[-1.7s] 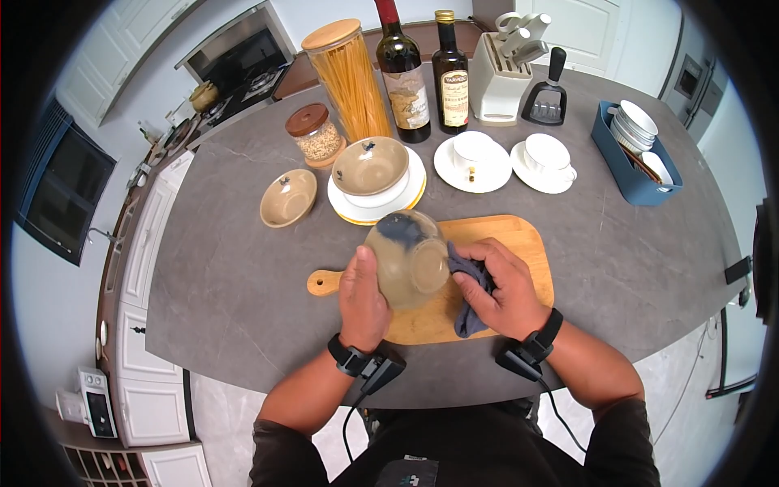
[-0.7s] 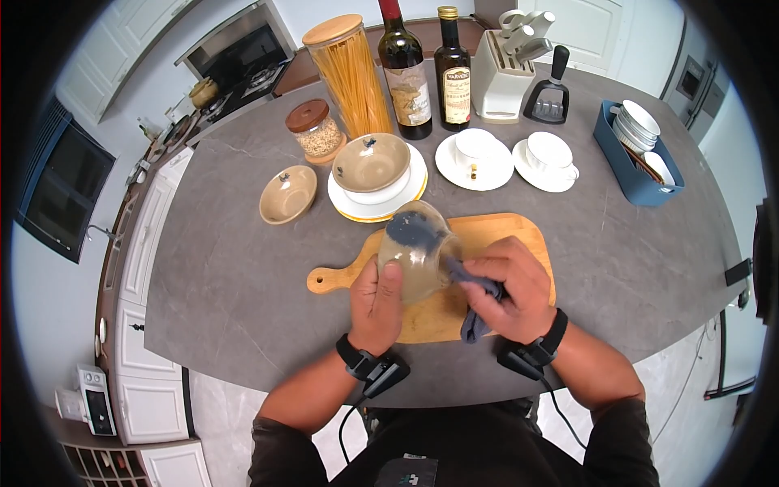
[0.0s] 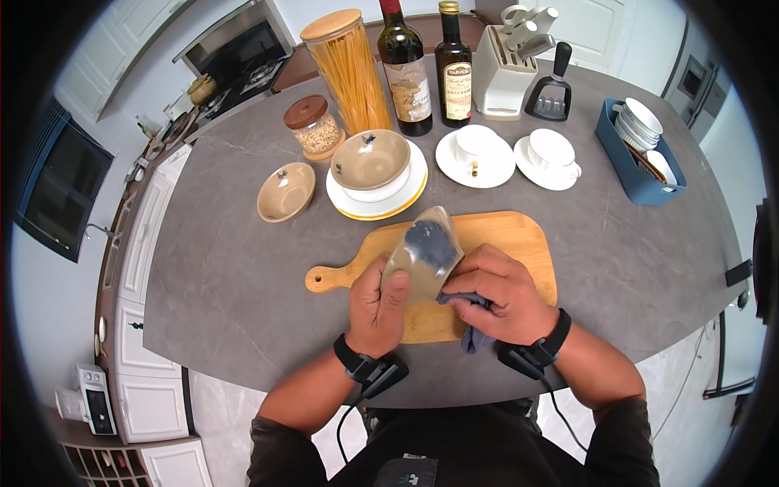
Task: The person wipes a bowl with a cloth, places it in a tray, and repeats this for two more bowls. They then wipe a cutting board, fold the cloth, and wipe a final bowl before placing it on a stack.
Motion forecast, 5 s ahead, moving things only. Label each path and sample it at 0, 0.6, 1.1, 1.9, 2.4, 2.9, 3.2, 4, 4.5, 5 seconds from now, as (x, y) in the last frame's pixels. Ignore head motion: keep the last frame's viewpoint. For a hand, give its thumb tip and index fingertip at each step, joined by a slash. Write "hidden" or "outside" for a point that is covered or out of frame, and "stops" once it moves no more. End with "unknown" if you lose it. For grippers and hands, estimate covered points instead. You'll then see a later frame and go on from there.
tan ceramic bowl: (424, 253) (425, 253) (429, 257) (420, 264) (406, 276) (405, 277) (405, 277) (406, 282) (346, 158) (365, 144)
blue-gray cloth: (476, 306) (480, 284) (482, 301) (497, 299) (501, 297) (499, 292) stops
left hand: (401, 274)/(413, 260) (409, 276)/(416, 264) (428, 280)/(414, 283) (434, 319)/(424, 306) (391, 330)/(393, 318) (353, 288)/(347, 262) (356, 258)/(366, 264) (364, 262)/(371, 257) (308, 162)/(317, 174) (326, 151)/(333, 164)
right hand: (459, 300)/(451, 286) (468, 277)/(473, 265) (453, 304)/(458, 292) (467, 305)/(472, 290) (471, 297)/(478, 282) (475, 287)/(482, 273) stops

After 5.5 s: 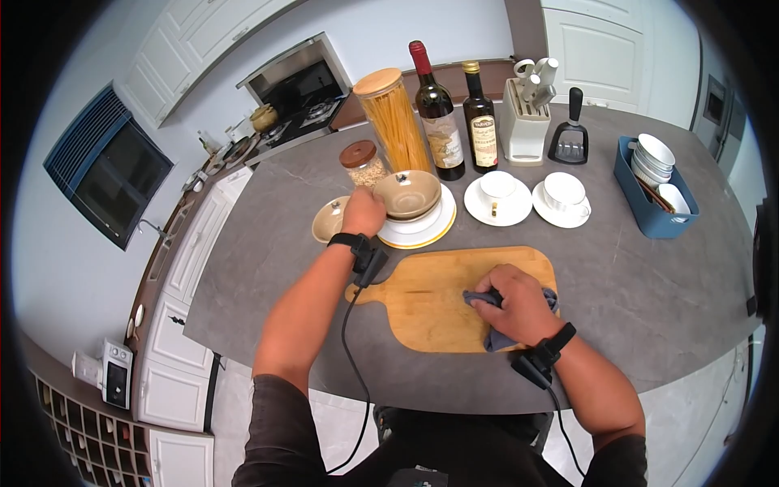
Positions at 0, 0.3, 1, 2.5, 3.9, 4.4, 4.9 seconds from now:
tan ceramic bowl: (333, 219) (333, 219) (334, 220) (424, 278) (439, 266) (431, 270) (425, 272)
blue-gray cloth: (500, 304) (500, 305) (499, 306) (503, 300) (501, 292) (498, 285) (494, 285)
left hand: (376, 194)/(372, 198) (375, 195)/(370, 198) (327, 218)/(316, 217) (431, 318)/(426, 304) (440, 314)/(441, 298) (441, 317)/(439, 300) (439, 319)/(431, 296)
right hand: (480, 303)/(486, 291) (479, 303)/(486, 293) (478, 304)/(484, 294) (487, 290)/(495, 280) (494, 278)/(499, 268) (495, 268)/(500, 263) (491, 271)/(495, 265)

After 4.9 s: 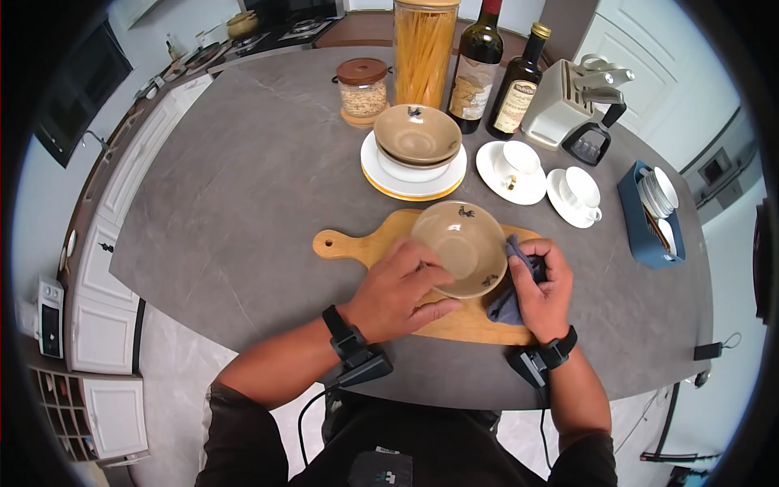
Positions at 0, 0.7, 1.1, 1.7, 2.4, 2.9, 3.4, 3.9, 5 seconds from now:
tan ceramic bowl: (459, 250) (452, 243) (463, 243) (469, 250) (463, 268) (459, 268) (459, 269) (458, 269) (462, 263)
blue-gray cloth: (516, 276) (515, 277) (512, 280) (509, 293) (500, 286) (494, 281) (497, 276) (496, 278) (492, 317)
left hand: (448, 305)/(449, 278) (434, 254)/(418, 204) (464, 276)/(449, 200) (473, 284)/(459, 199) (465, 277)/(472, 223) (462, 279)/(469, 224) (461, 282)/(467, 224) (461, 283)/(466, 222) (464, 288)/(465, 216)
right hand: (515, 259)/(522, 254) (509, 266)/(516, 257) (493, 272)/(498, 260) (491, 290)/(489, 274) (481, 290)/(472, 266) (478, 282)/(470, 259) (484, 277)/(477, 255) (484, 277)/(476, 263) (475, 313)/(467, 302)

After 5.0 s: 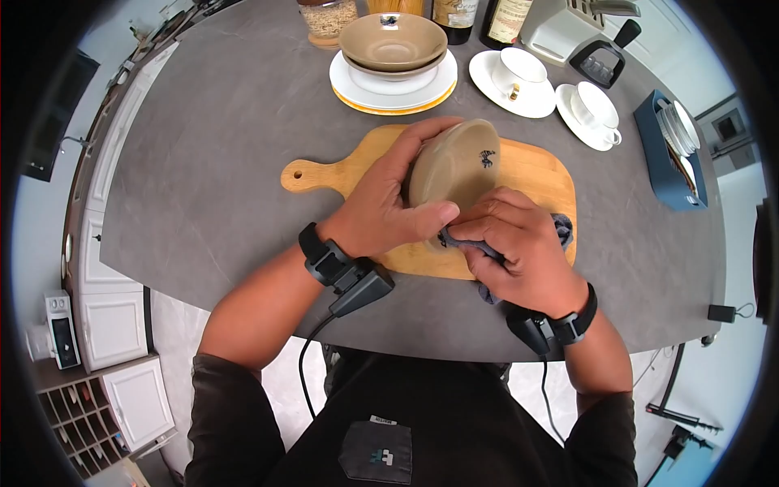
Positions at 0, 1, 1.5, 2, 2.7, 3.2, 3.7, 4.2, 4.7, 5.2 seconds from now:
blue-gray cloth: (499, 251) (504, 229) (500, 230) (497, 230) (495, 233) (495, 242) (514, 223) (508, 230) (503, 243) (501, 226)
left hand: (459, 212)/(456, 121) (466, 239)/(448, 113) (467, 245)/(449, 109) (467, 249)/(448, 110) stops
right hand: (477, 246)/(466, 231) (482, 226)/(473, 207) (479, 225)/(471, 207) (477, 227)/(469, 206) (477, 231)/(465, 215) (479, 237)/(467, 227) (505, 213)/(496, 200) (496, 223)/(487, 213) (489, 239)/(478, 227) (484, 221)/(472, 205)

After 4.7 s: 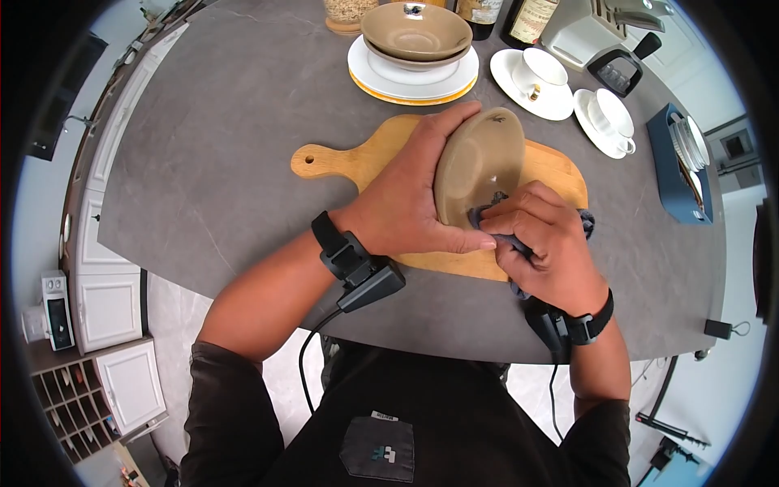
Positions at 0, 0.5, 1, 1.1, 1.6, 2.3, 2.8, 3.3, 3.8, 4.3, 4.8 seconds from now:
tan ceramic bowl: (480, 170) (480, 171) (480, 170) (479, 171) (478, 168) (477, 165) (467, 161) (465, 171) (461, 183) (459, 178) (456, 178)
blue-gray cloth: (521, 243) (520, 226) (524, 210) (514, 221) (560, 220) (557, 208) (531, 204) (519, 230) (522, 241) (527, 215) (506, 204)
right hand: (506, 238)/(498, 226) (503, 220)/(493, 203) (508, 203)/(505, 183) (492, 220)/(483, 204) (490, 241)/(487, 204) (490, 247)/(476, 207) (478, 245)/(465, 209) (478, 246)/(466, 218) (484, 254)/(471, 238) (500, 207)/(486, 184) (487, 187)/(478, 164)

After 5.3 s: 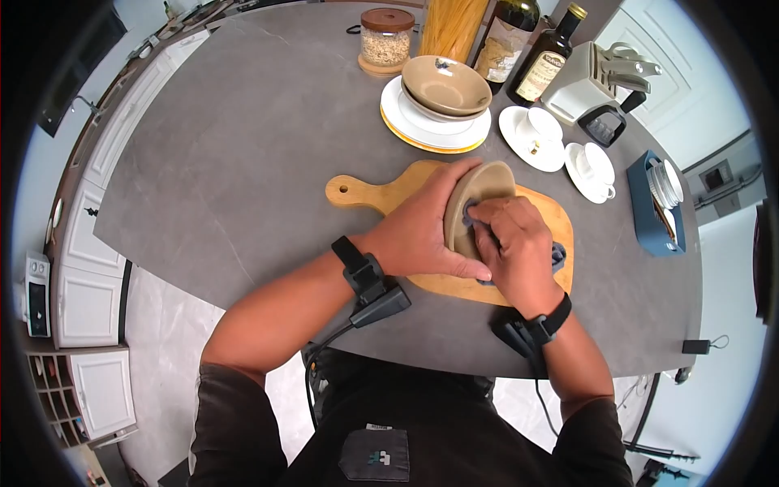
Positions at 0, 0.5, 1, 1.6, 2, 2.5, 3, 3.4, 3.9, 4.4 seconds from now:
blue-gray cloth: (502, 241) (498, 241) (500, 237) (500, 234) (501, 245) (514, 252) (510, 273) (527, 256) (522, 260) (505, 262)
left hand: (482, 281)/(477, 162) (478, 281)/(476, 161) (479, 280)/(476, 161) (481, 279)/(479, 160) (479, 279)/(477, 161) (485, 281)/(480, 163) (482, 282)/(480, 160) (485, 283)/(477, 161) (484, 256)/(473, 163) (483, 276)/(476, 168)
right hand: (483, 229)/(477, 213) (480, 233)/(475, 219) (481, 225)/(478, 211) (480, 218)/(476, 201) (480, 239)/(472, 227) (489, 255)/(479, 240) (487, 275)/(483, 262) (498, 251)/(495, 239) (483, 267)/(479, 255) (485, 256)/(482, 242)

